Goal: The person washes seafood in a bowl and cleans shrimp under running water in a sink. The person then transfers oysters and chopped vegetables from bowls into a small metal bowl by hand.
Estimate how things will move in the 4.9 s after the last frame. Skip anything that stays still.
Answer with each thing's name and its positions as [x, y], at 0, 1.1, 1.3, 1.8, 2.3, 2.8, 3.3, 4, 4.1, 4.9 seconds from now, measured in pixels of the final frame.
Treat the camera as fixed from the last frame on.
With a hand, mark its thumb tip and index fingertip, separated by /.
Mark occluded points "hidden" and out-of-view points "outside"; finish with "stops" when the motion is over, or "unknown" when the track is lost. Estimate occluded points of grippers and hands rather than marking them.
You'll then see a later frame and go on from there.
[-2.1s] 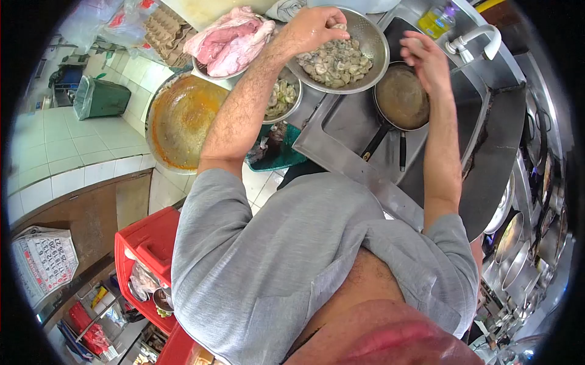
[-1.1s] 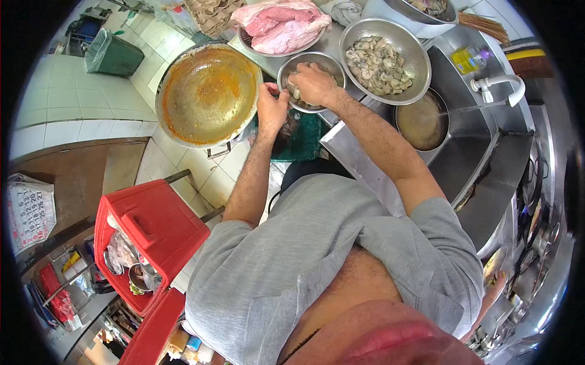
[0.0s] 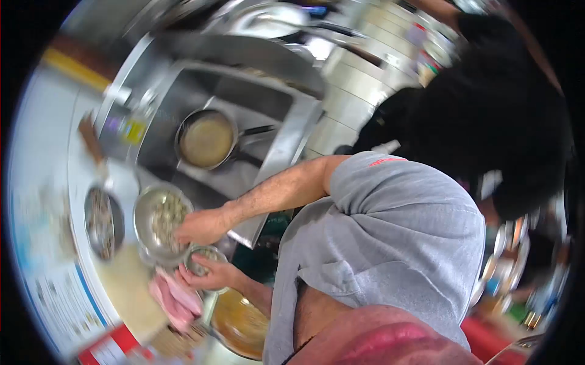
medium steel mixing bowl: hidden [536, 174] [536, 174] [534, 168] [541, 159] [507, 194] [292, 248] [266, 289] [266, 289] [261, 287]
left hand: [194, 256]/[180, 264] [384, 169]/[379, 160] [363, 188]/[359, 184] [383, 188]/[380, 189] [375, 190]/[367, 192] [415, 183]/[408, 178] [290, 250]/[262, 238] [284, 306]/[267, 314] [283, 306]/[267, 314] [273, 300]/[256, 304]
right hand: [186, 245]/[188, 242] [530, 169]/[528, 166] [535, 156]/[534, 156] [528, 166]/[529, 167] [544, 163]/[545, 164] [520, 185]/[521, 180] [303, 239]/[298, 231] [171, 125]/[169, 125] [164, 145]/[160, 144] [205, 272]/[203, 274]

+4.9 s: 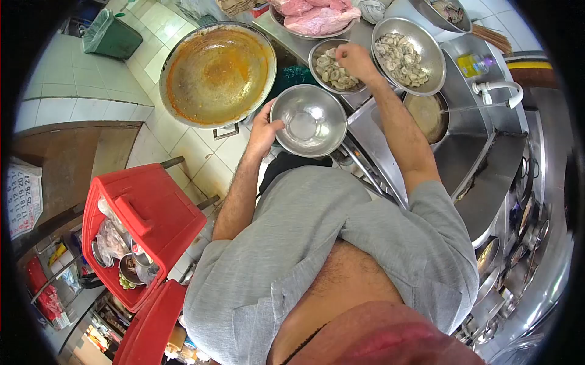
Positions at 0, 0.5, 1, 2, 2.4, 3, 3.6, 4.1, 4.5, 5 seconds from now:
medium steel mixing bowl: [308, 120] [313, 120] [318, 122] stops
left hand: [283, 124]/[280, 100] [286, 123]/[286, 100] [291, 124]/[291, 101] stops
right hand: [340, 62]/[339, 59] [343, 78]/[336, 70] [347, 77]/[341, 70] [322, 90]/[322, 76] [329, 95]/[327, 85] [323, 68]/[316, 58] [330, 92]/[322, 79] [338, 60]/[337, 57] [348, 63]/[343, 55] [347, 64]/[344, 62]

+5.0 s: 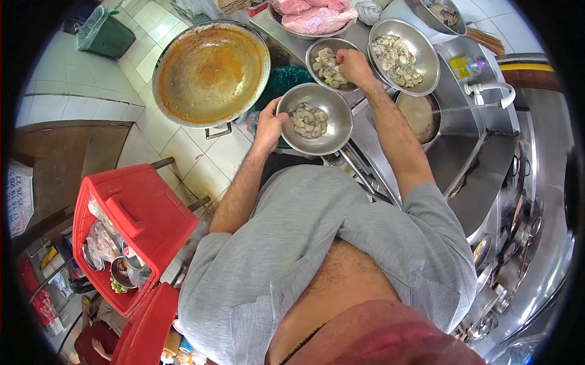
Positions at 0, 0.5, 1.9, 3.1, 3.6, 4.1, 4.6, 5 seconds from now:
right hand: [344, 63]/[341, 62] [338, 83]/[336, 78] [336, 59]/[333, 49] [332, 54]/[329, 49] [333, 56]/[332, 54] [339, 52]/[341, 51] [340, 64]/[338, 62] [331, 55]/[330, 50]

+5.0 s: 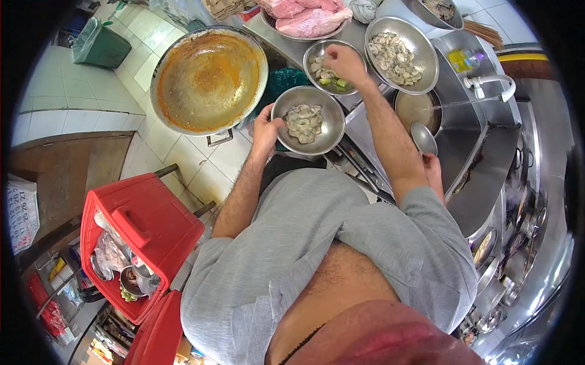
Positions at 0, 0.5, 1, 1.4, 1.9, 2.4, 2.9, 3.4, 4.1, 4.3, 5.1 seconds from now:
medium steel mixing bowl: [308, 120] [309, 119] [309, 117] [309, 117] [309, 116] [309, 116] [309, 117] [308, 119] [347, 59] [395, 47] [403, 57]
right hand: [328, 58]/[327, 53] [318, 70]/[312, 62] [321, 94]/[313, 85] [330, 75]/[327, 70] [318, 75]/[321, 72] [325, 90]/[321, 86] [326, 75]/[325, 71] [342, 67]/[341, 65] [418, 103]/[414, 113] [455, 109]/[454, 111] [481, 95]/[477, 95]

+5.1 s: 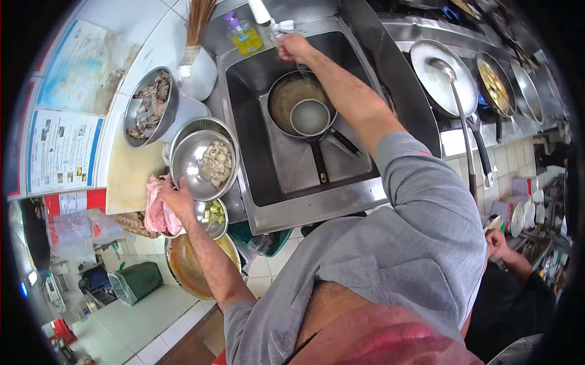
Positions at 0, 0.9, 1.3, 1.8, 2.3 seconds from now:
long-handled metal ladle: [463, 123] [463, 123] [463, 123] [467, 131] [475, 148]
left hand: [181, 179]/[170, 175] [268, 179]/[260, 172] [355, 191]/[353, 200] [462, 199]/[461, 202] [486, 153]/[493, 162]
right hand: [274, 39]/[275, 45] [283, 30]/[294, 26] [465, 145]/[475, 133] [470, 192]/[479, 171] [483, 209]/[494, 185]

